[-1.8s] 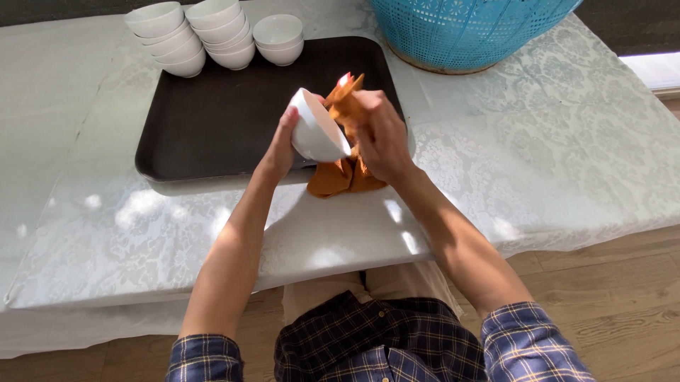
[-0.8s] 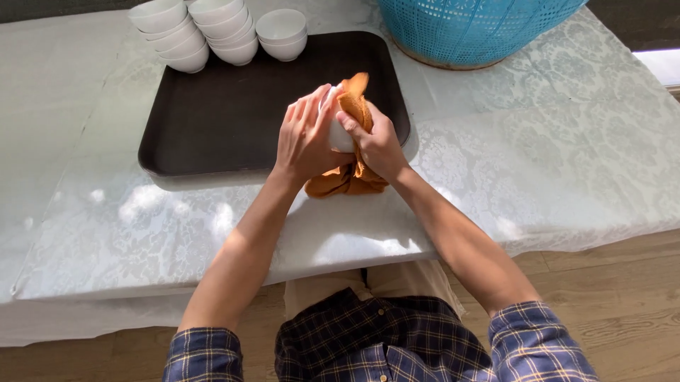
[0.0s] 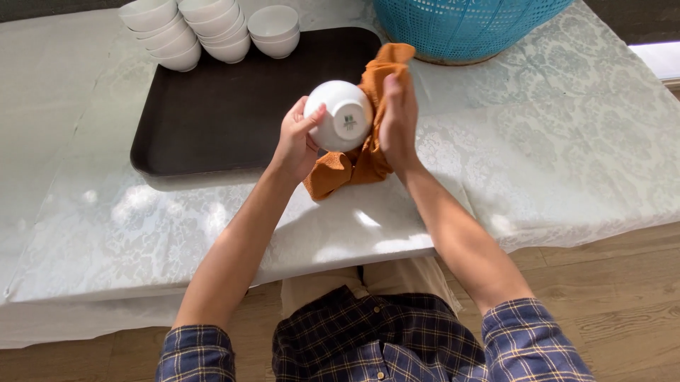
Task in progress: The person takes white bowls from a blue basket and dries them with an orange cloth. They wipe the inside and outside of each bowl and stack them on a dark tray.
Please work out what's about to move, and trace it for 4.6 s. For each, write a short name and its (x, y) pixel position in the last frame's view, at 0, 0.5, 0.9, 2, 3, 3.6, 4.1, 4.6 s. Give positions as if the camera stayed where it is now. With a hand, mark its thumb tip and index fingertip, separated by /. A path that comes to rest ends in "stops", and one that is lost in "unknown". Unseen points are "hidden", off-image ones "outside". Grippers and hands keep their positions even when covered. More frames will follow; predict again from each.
white bowl: (338, 116) (310, 89) (352, 121) (330, 103) (333, 131) (314, 87) (274, 9) (267, 14)
orange cloth: (370, 133) (340, 123) (366, 132) (349, 170) (356, 167) (342, 150) (314, 93) (303, 75)
left hand: (324, 106)/(322, 109) (309, 98)/(319, 90) (362, 139)/(359, 133) (347, 150)/(310, 65) (354, 161)/(330, 97) (326, 117)/(278, 66) (283, 90)/(255, 75) (290, 96)/(272, 86)
right hand: (392, 76)/(375, 73) (314, 134)/(303, 103) (371, 78)/(354, 78) (325, 122)/(337, 136) (341, 140)/(341, 150) (328, 104)/(336, 99) (296, 26)/(294, 24) (286, 16)/(290, 20)

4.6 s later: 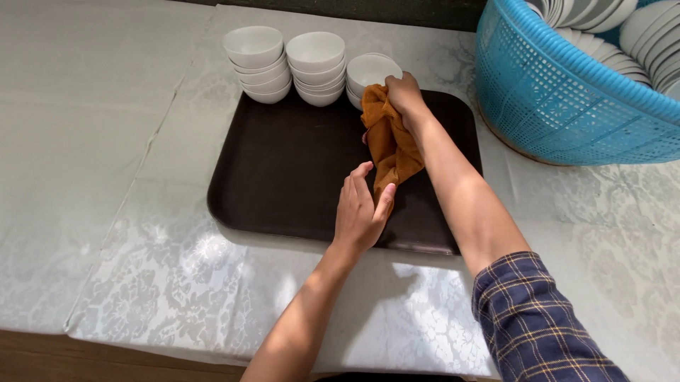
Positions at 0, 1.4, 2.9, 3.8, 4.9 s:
orange cloth: (389, 138) (563, 13) (437, 209) (422, 203) (452, 226)
white bowl: hidden hidden (648, 37) (376, 192) (397, 215)
left hand: (391, 187)/(370, 165) (550, 11)/outside (430, 162)/(408, 139) (338, 169)/(371, 179) (386, 186)/(405, 191)
right hand: (391, 80)/(390, 78) (600, 91)/(625, 72) (628, 75)/(618, 59) (428, 215)/(444, 191) (405, 242)/(398, 219)

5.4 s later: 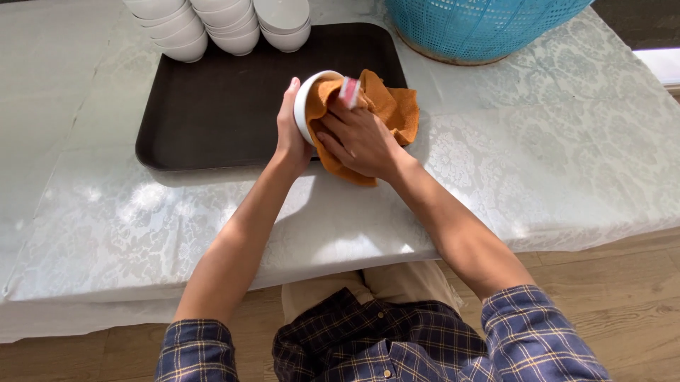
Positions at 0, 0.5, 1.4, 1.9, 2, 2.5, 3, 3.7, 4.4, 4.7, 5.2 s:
orange cloth: (364, 122) (349, 129) (377, 127) (397, 134) (401, 132) (405, 105) (365, 123) (382, 129) (376, 124) (365, 116) (363, 119)
white bowl: (316, 106) (302, 90) (344, 98) (361, 114) (365, 114) (328, 107) (338, 108) (341, 91) (335, 99) (337, 126) (304, 103)
left hand: (296, 76)/(330, 96) (273, 78)/(311, 85) (361, 131)/(355, 92) (366, 128)/(360, 102) (368, 130)/(362, 102) (333, 95)/(326, 86) (344, 109)/(352, 95) (336, 127)/(352, 124) (352, 136)/(315, 65) (339, 116)/(343, 118) (295, 89)/(309, 110)
right hand: (314, 133)/(316, 119) (307, 146)/(297, 120) (371, 69)/(367, 100) (398, 70)/(372, 91) (409, 70)/(382, 87) (439, 46)/(433, 50) (356, 94)/(343, 73) (360, 100)/(365, 104) (371, 77)/(362, 102) (354, 99)/(356, 88) (314, 151)/(315, 137)

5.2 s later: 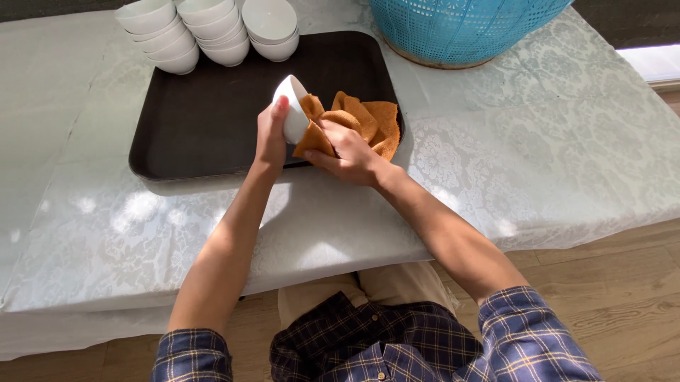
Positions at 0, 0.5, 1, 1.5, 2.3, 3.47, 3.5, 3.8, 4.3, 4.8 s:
orange cloth: (353, 123) (356, 117) (380, 111) (338, 116) (356, 130) (354, 121) (356, 122) (356, 138) (355, 132) (355, 139)
white bowl: (294, 109) (331, 111) (331, 108) (306, 95) (327, 96) (325, 120) (327, 111) (318, 104) (321, 141) (317, 113)
left hand: (285, 97)/(300, 117) (309, 101)/(328, 107) (308, 100)/(315, 91) (320, 119)/(320, 95) (321, 132)/(320, 92) (297, 92)/(332, 126) (295, 91)/(329, 122) (328, 114)/(301, 74) (302, 100)/(332, 141) (309, 103)/(305, 83)
right hand: (305, 156)/(306, 142) (351, 78)/(345, 111) (409, 64)/(384, 91) (332, 110)/(327, 77) (348, 94)/(352, 111) (335, 107)/(348, 107) (339, 102)/(350, 103) (325, 121)/(330, 122) (316, 125)/(335, 122) (307, 135)/(320, 130)

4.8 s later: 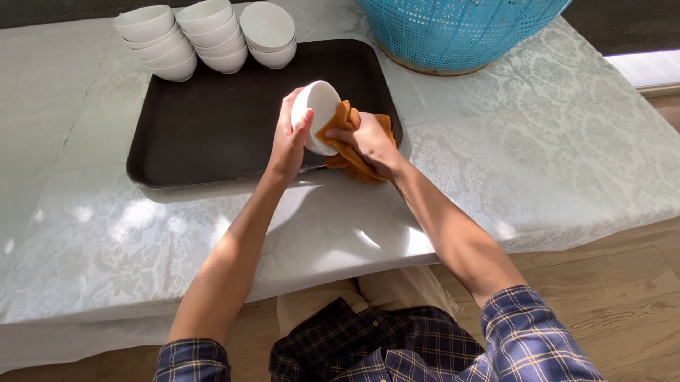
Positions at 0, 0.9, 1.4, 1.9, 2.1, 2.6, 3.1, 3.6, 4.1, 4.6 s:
orange cloth: (355, 142) (357, 145) (354, 139) (358, 143) (356, 142) (356, 133) (357, 138) (368, 135) (371, 132) (338, 128)
white bowl: (317, 117) (321, 116) (324, 152) (315, 120) (326, 146) (323, 131) (326, 116) (337, 125) (336, 122) (306, 107)
left hand: (309, 106)/(305, 87) (310, 105)/(307, 88) (316, 103)/(334, 136) (295, 95)/(307, 97) (312, 103)/(324, 114) (308, 105)/(315, 102) (343, 136)/(324, 95) (347, 159)/(319, 100) (316, 116)/(322, 104) (309, 113)/(310, 105)
right hand: (307, 138)/(320, 133) (325, 132)/(330, 123) (320, 133)/(337, 133) (325, 128)/(333, 125) (321, 148)/(337, 131) (340, 96)/(346, 116) (346, 101)/(336, 110) (358, 92)/(351, 101) (383, 82)/(374, 93) (311, 131)/(310, 97)

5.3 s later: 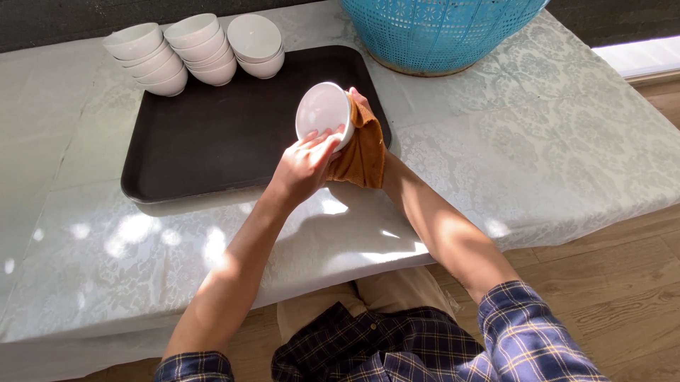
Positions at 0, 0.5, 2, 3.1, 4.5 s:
orange cloth: (361, 146) (344, 138) (344, 140) (337, 127) (348, 154)
white bowl: (324, 117) (320, 122) (322, 120) (304, 143) (316, 137)
left hand: (334, 150)/(348, 134) (333, 149)/(334, 135) (327, 147)/(328, 141) (287, 132)/(312, 141) (342, 168)/(309, 107)
right hand: (355, 91)/(334, 109) (326, 112)/(327, 100) (323, 125)/(326, 102) (352, 116)/(332, 103) (320, 132)/(314, 110)

